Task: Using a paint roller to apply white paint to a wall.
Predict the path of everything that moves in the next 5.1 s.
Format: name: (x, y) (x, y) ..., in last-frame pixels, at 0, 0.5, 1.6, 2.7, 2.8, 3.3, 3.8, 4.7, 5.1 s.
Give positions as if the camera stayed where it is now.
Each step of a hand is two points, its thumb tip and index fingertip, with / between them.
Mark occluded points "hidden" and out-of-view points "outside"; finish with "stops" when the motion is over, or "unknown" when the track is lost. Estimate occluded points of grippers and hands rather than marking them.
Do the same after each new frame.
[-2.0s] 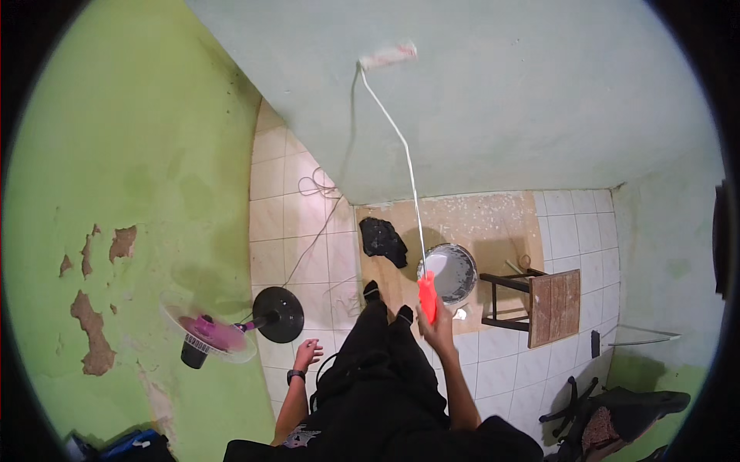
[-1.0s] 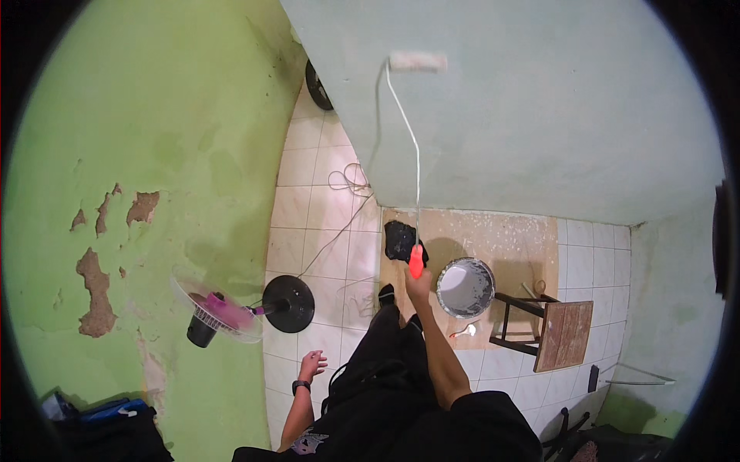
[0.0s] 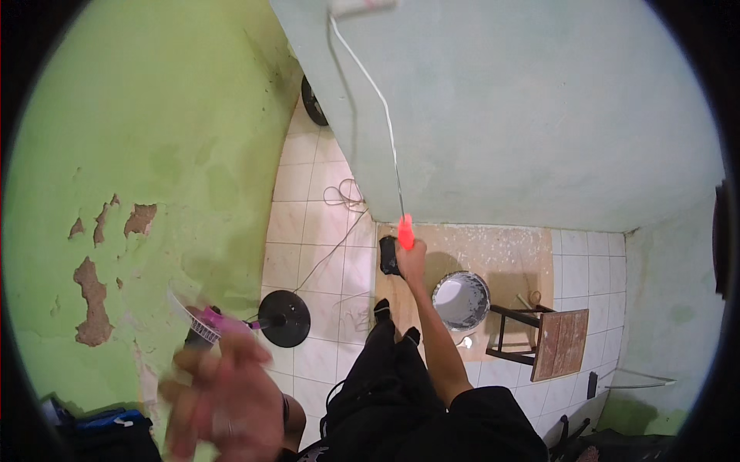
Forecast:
long paint roller with orange handle: (388, 121) (411, 115) (455, 80) (466, 164) (479, 123) (464, 202) (435, 99) (385, 153) (392, 214)
right hand: (401, 241)/(404, 248) (425, 239)/(428, 245) (419, 214)/(423, 224) (453, 280)/(455, 287) (479, 251)/(479, 259) (451, 298)/(452, 304) (434, 231)/(436, 243) (376, 243)/(378, 250) (393, 288)/(394, 296)

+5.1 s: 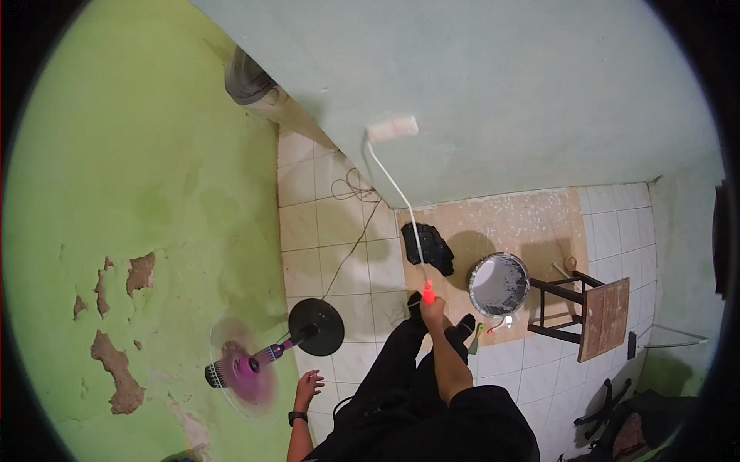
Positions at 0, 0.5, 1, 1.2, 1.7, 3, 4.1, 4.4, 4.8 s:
long paint roller with orange handle: (409, 208) (359, 138) (419, 228) (403, 193) (439, 235) (446, 235) (427, 281) (409, 226) (405, 228)
left hand: (319, 373)/(322, 370) (320, 381)/(323, 379) (320, 387)/(323, 385) (324, 382)/(326, 380) (330, 377)/(331, 374) (328, 354)/(331, 354) (337, 345)/(342, 345) (345, 354)/(349, 353) (342, 356)/(345, 355)
right hand: (425, 291)/(428, 300) (407, 237)/(410, 243) (429, 307)/(432, 313) (419, 277)/(421, 282) (442, 315)/(445, 320) (447, 313)/(448, 327) (456, 368)/(445, 379) (413, 252)/(411, 257) (416, 256)/(413, 261)

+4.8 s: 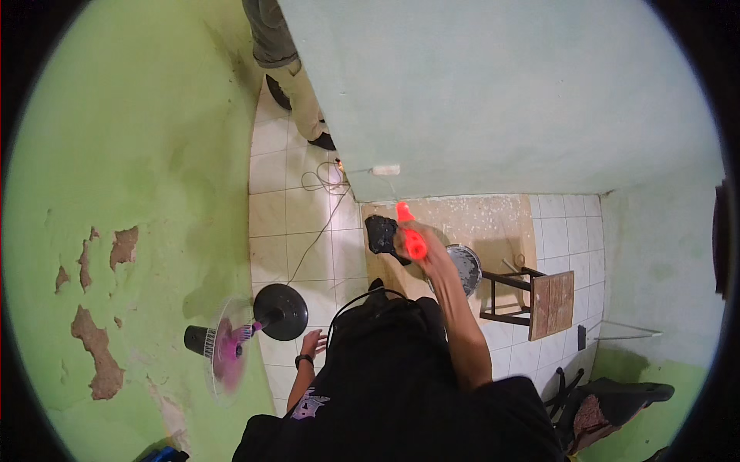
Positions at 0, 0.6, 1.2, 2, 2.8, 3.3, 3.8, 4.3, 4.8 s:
long paint roller with orange handle: (400, 204) (384, 212) (375, 225) (359, 254) (407, 241) (371, 208) (303, 114) (370, 181) (336, 64)
left hand: (320, 330)/(322, 330) (317, 313)/(320, 313) (321, 312)/(324, 312) (331, 326)/(332, 325) (329, 323)/(331, 324) (304, 333)/(307, 332) (308, 336)/(311, 336) (311, 338)/(314, 338) (307, 333)/(310, 333)
right hand: (407, 225)/(404, 229) (391, 235)/(392, 240) (389, 261)/(389, 269) (372, 303)/(372, 310) (447, 341)/(456, 333) (397, 299)/(406, 295) (363, 223)/(374, 217) (394, 269)/(399, 273) (359, 190)/(362, 194)

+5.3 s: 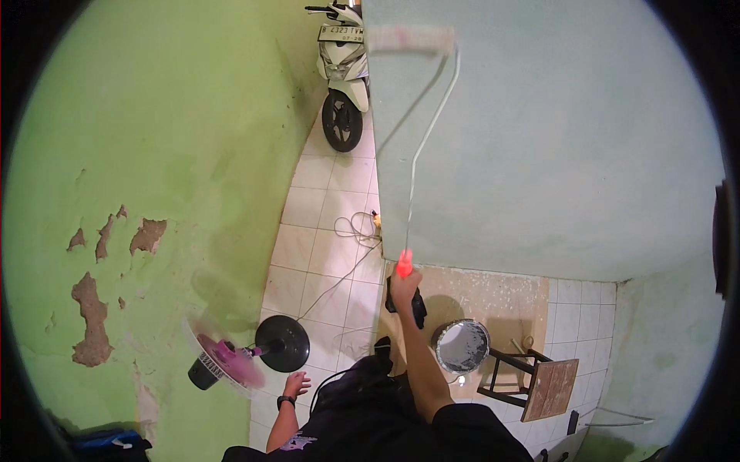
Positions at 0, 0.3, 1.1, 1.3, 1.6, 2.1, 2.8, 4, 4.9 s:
long paint roller with orange handle: (415, 156) (415, 242) (422, 136) (435, 40) (439, 55) (494, 222) (510, 202) (461, 310) (446, 305)
left hand: (305, 372)/(307, 373) (305, 368)/(309, 368) (316, 368)/(318, 368) (318, 364)/(321, 364) (321, 358)/(324, 357) (325, 360)/(328, 358) (366, 403)/(365, 399) (353, 414)/(352, 414) (323, 381)/(324, 382)
right hand: (399, 272)/(400, 278) (404, 326)/(404, 335) (407, 272)/(408, 286) (416, 227)/(416, 241) (411, 236)/(413, 249) (464, 348)/(472, 345) (504, 314)/(506, 318) (456, 342)/(452, 343) (436, 337)/(436, 340)

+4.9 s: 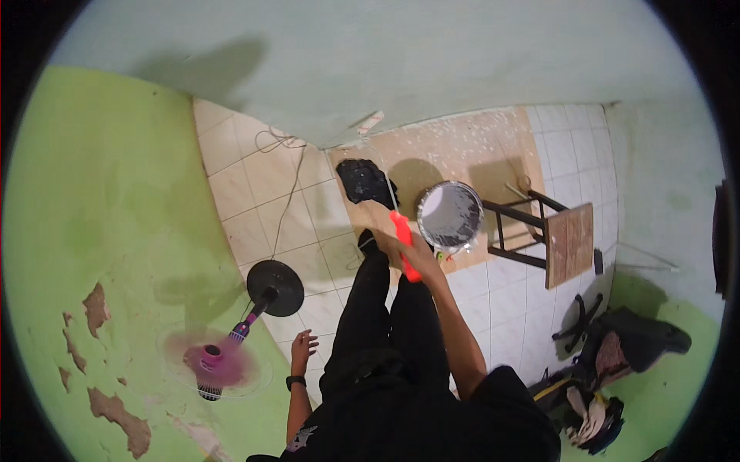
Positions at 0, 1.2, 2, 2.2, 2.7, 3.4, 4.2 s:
long paint roller with orange handle: (392, 194) (450, 240) (460, 223) (461, 235) (474, 260) (472, 275) (439, 183)
left hand: (308, 334)/(311, 332) (350, 341)/(349, 338) (350, 341)/(350, 338) unknown
right hand: (396, 243)/(398, 246) (438, 269)/(440, 269) (445, 245)/(445, 244) (456, 263)/(456, 264) (478, 291)/(474, 297) (474, 316)/(471, 318) (437, 219)/(436, 222)

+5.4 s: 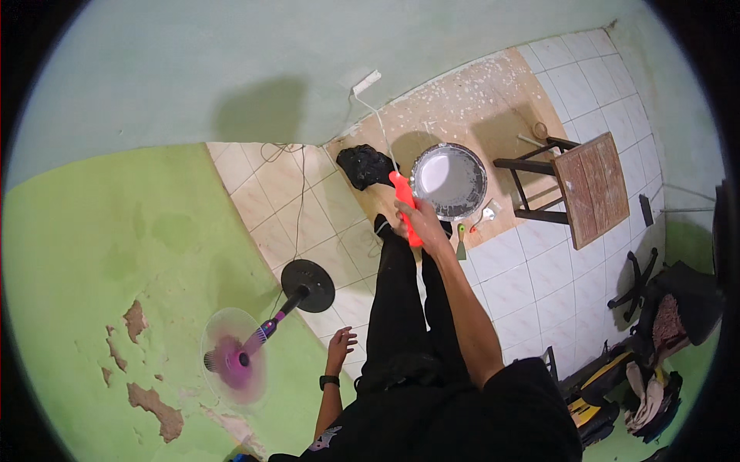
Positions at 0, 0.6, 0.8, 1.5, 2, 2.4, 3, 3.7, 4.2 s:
long paint roller with orange handle: (392, 156) (326, 184) (312, 164) (344, 138) (305, 177) (313, 190) (354, 176) (259, 218) (327, 151)
right hand: (399, 203)/(401, 209) (334, 231)/(335, 240) (316, 196)/(316, 204) (341, 153)/(343, 159) (315, 228)/(316, 236) (323, 267)/(327, 268) (352, 216)/(353, 221) (262, 269)/(268, 277) (325, 160)/(326, 163)

